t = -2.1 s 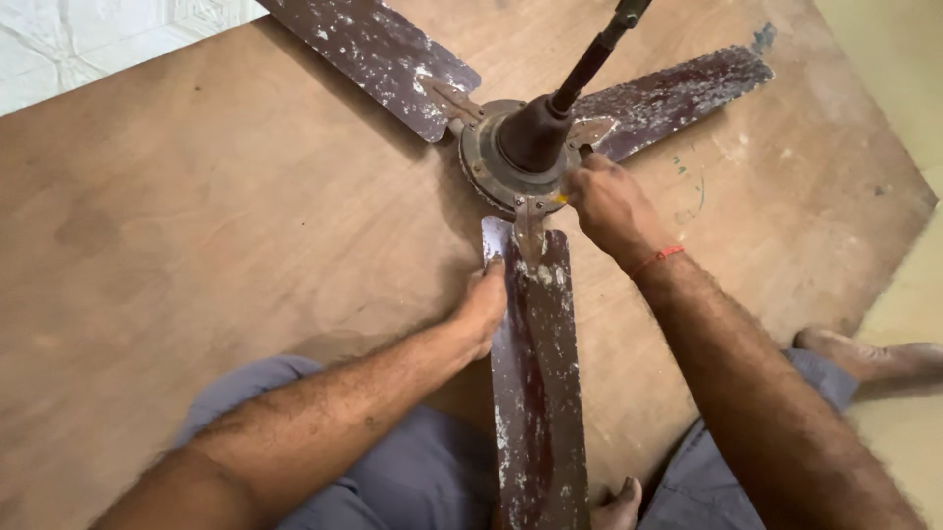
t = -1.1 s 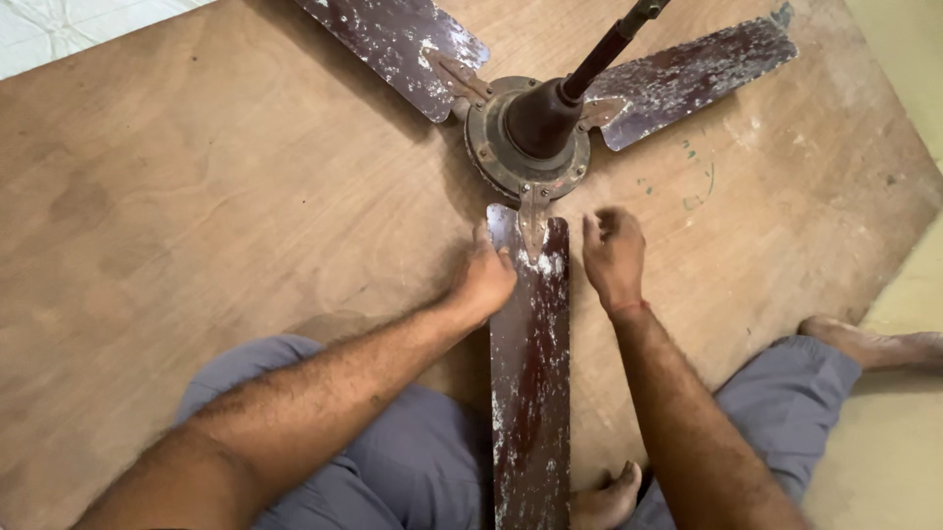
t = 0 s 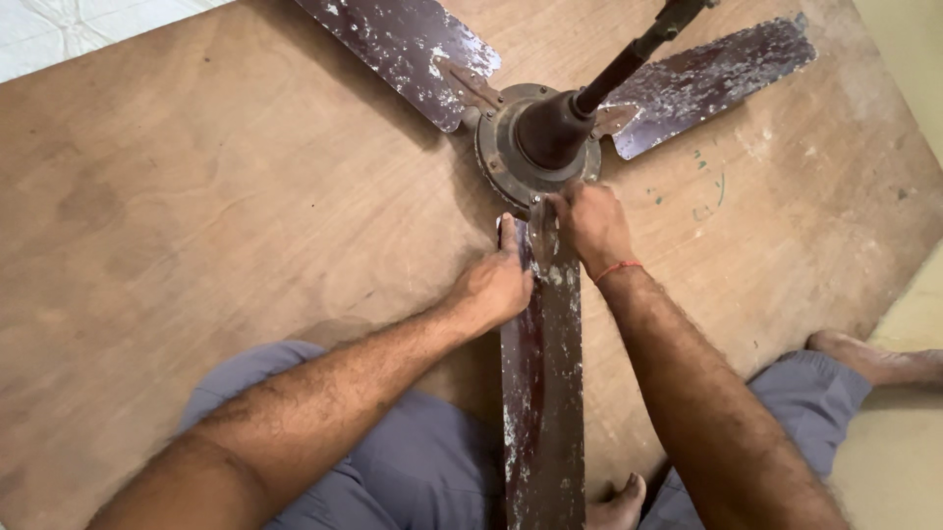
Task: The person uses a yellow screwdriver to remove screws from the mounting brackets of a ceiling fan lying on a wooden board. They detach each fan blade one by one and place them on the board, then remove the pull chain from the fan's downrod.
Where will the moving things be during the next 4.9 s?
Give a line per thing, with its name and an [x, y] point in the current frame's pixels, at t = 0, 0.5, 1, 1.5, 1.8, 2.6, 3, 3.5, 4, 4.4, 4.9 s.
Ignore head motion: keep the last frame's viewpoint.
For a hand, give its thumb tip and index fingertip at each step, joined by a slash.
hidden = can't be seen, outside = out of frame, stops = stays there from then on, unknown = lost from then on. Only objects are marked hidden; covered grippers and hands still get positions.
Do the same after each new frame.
right hand: [552, 197]/[565, 202] [552, 198]/[561, 200] [554, 200]/[565, 204] [558, 201]/[555, 192] [555, 201]/[558, 199] [553, 197]/[563, 198] [566, 193]/[559, 198] [583, 264]/[585, 259] [550, 198]/[557, 198] [533, 198]/[546, 203] [538, 199]/[541, 199]

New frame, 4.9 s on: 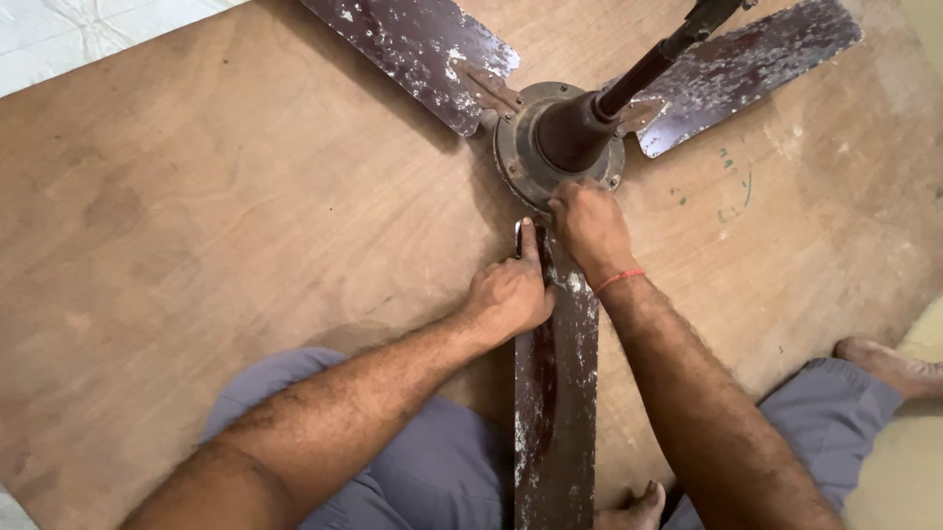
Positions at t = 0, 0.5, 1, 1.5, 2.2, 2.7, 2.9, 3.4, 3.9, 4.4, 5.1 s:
brown fan blade with chipped paint: [556, 383] [556, 382] [557, 383] [554, 382] [555, 382] [554, 382] [553, 382] [553, 380] [546, 372] [532, 356] [162, 193]
small metal screw: [556, 203] [555, 200] [556, 201] [555, 200] [559, 200] [557, 201] [555, 200] [621, 234] hidden hidden hidden
left hand: [551, 295]/[516, 222] [550, 295]/[516, 221] [553, 295]/[517, 218] [550, 294]/[518, 219] [550, 292]/[517, 218] [549, 292]/[516, 217] [549, 292]/[515, 217] [544, 280]/[514, 217] [535, 256]/[521, 192] [526, 211]/[543, 154] outside
right hand: [557, 200]/[559, 200] [557, 201]/[553, 195] [552, 201]/[560, 196] [565, 204]/[555, 190] [580, 191]/[571, 189] [554, 198]/[568, 202] [557, 197]/[561, 195] [621, 236]/[623, 231] [625, 276]/[625, 272] [570, 273]/[571, 268] [568, 276]/[570, 270]

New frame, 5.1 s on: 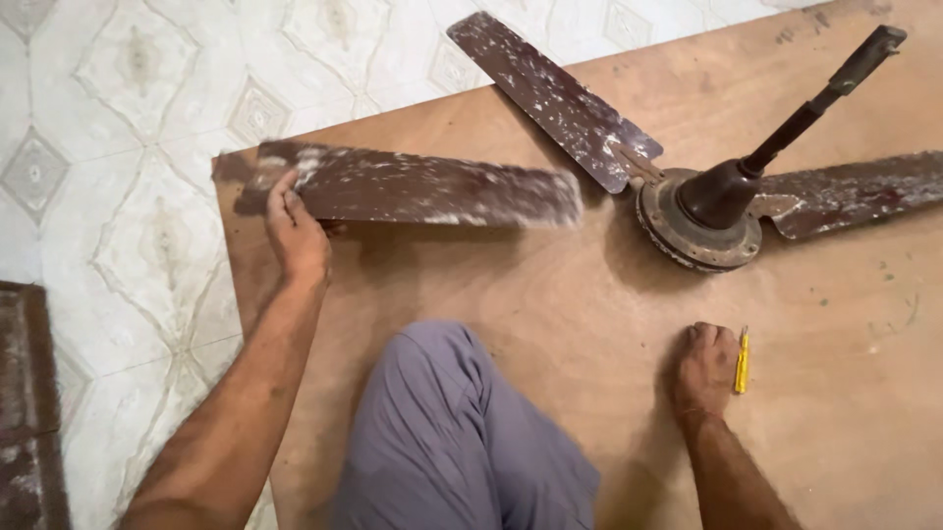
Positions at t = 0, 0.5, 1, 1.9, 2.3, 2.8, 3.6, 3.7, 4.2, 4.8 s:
brown fan blade with chipped paint: [413, 188] [373, 191] stops
small metal screw: [698, 303] [698, 303] [698, 303] [698, 303] [698, 303] [451, 188] [444, 194] stops
left hand: [289, 189]/[297, 169] [298, 226]/[291, 214] [386, 236]/[365, 207] stops
right hand: [692, 331]/[696, 328] [699, 339]/[696, 333] [689, 329]/[693, 325] [468, 201]/[468, 194] [488, 190]/[489, 184] [461, 200]/[461, 196] [445, 199]/[446, 195] [438, 198]/[440, 193] [436, 199]/[443, 186] [436, 204]/[447, 183]

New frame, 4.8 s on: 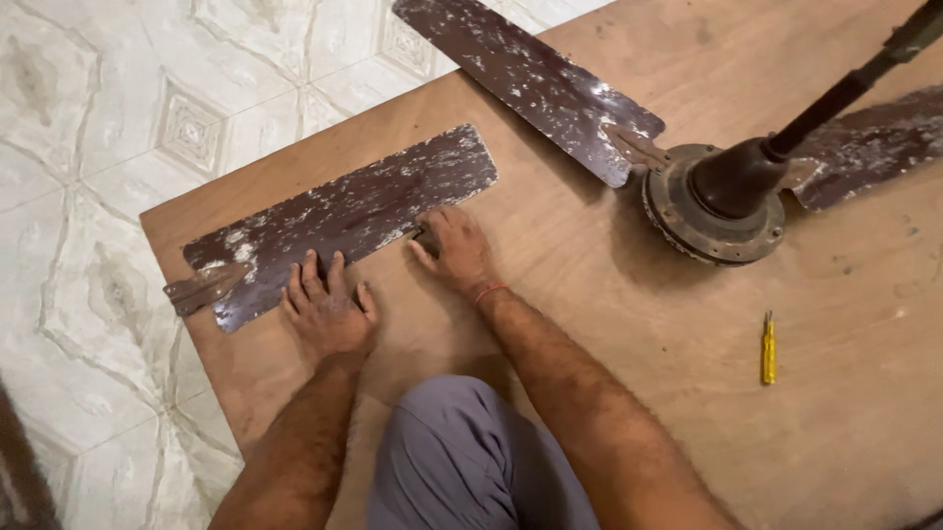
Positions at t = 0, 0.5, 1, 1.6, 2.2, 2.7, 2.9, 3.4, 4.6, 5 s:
yellow screwdriver: [768, 349] [768, 349] [768, 349] [768, 349] [768, 349] [768, 349] [768, 349] [768, 349] [709, 271] [703, 269]
brown ceiling fan with downrod: [725, 194] [725, 194] [725, 194] [725, 190] [702, 192] [708, 195] [706, 193] [713, 203] stops
left hand: [363, 287]/[337, 254] [362, 285]/[340, 255] [362, 285]/[342, 259] [360, 287]/[340, 255] [602, 299]/[608, 294] [691, 331]/[690, 333] [698, 314]/[700, 310] [669, 315]/[676, 295] [647, 307]/[649, 266] [650, 308]/[650, 267]
right hand: [413, 244]/[421, 219] [437, 232]/[452, 207] [788, 119]/[849, 102] [737, 161]/[785, 149] [706, 185]/[789, 151] [701, 175]/[798, 165] [701, 174]/[793, 164] [801, 330]/[823, 333] [730, 284]/[727, 272] [718, 278]/[716, 267]

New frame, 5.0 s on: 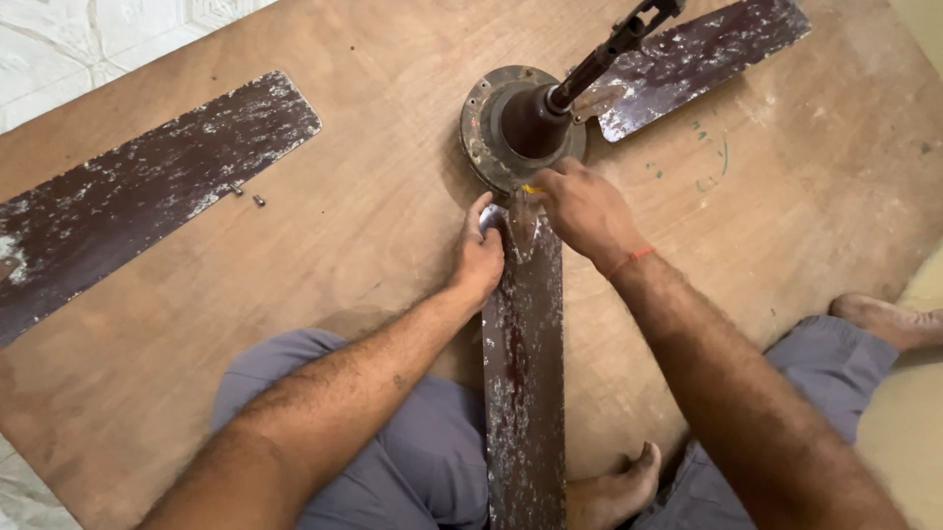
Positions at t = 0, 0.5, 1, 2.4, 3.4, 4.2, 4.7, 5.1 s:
yellow screwdriver: [532, 190] [525, 181] hidden [528, 179] [559, 181] [550, 188] stops
left hand: [494, 235]/[488, 196] [489, 225]/[484, 191] [489, 222]/[493, 213] [486, 214]/[491, 210] [486, 219]/[492, 221] [486, 221]/[495, 233] stops
right hand: [541, 191]/[539, 181] [522, 172]/[542, 176] [520, 172]/[541, 173] [533, 168]/[537, 172] [575, 183]/[568, 167] [559, 177]/[571, 188] [556, 176]/[550, 172] [558, 175]/[556, 174]

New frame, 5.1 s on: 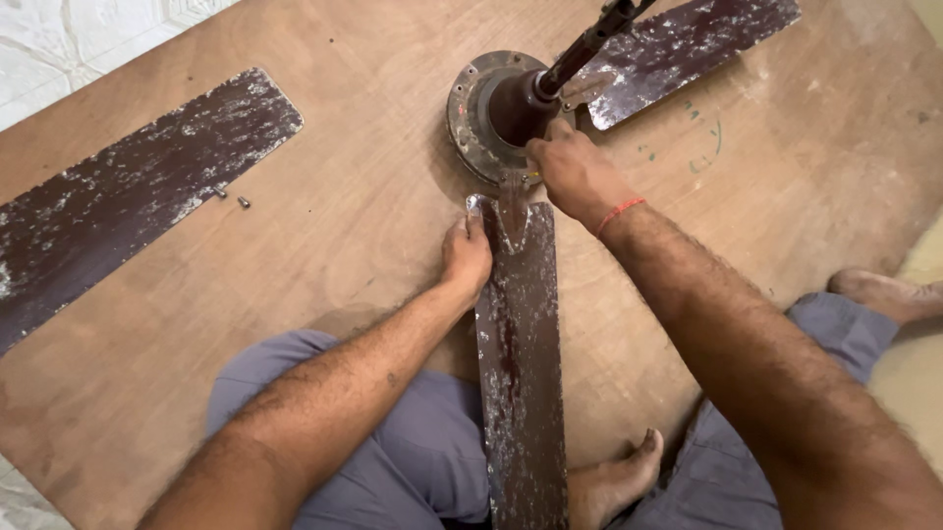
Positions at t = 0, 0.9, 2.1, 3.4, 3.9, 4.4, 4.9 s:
left hand: [474, 213]/[482, 226] [475, 214]/[486, 230] [500, 228]/[497, 223] [499, 222]/[487, 203] stops
right hand: [544, 162]/[542, 161] [550, 162]/[552, 165] [549, 173]/[560, 172] [527, 166]/[540, 175] [534, 168]/[530, 159] [532, 171]/[536, 170] [528, 173]/[529, 171]

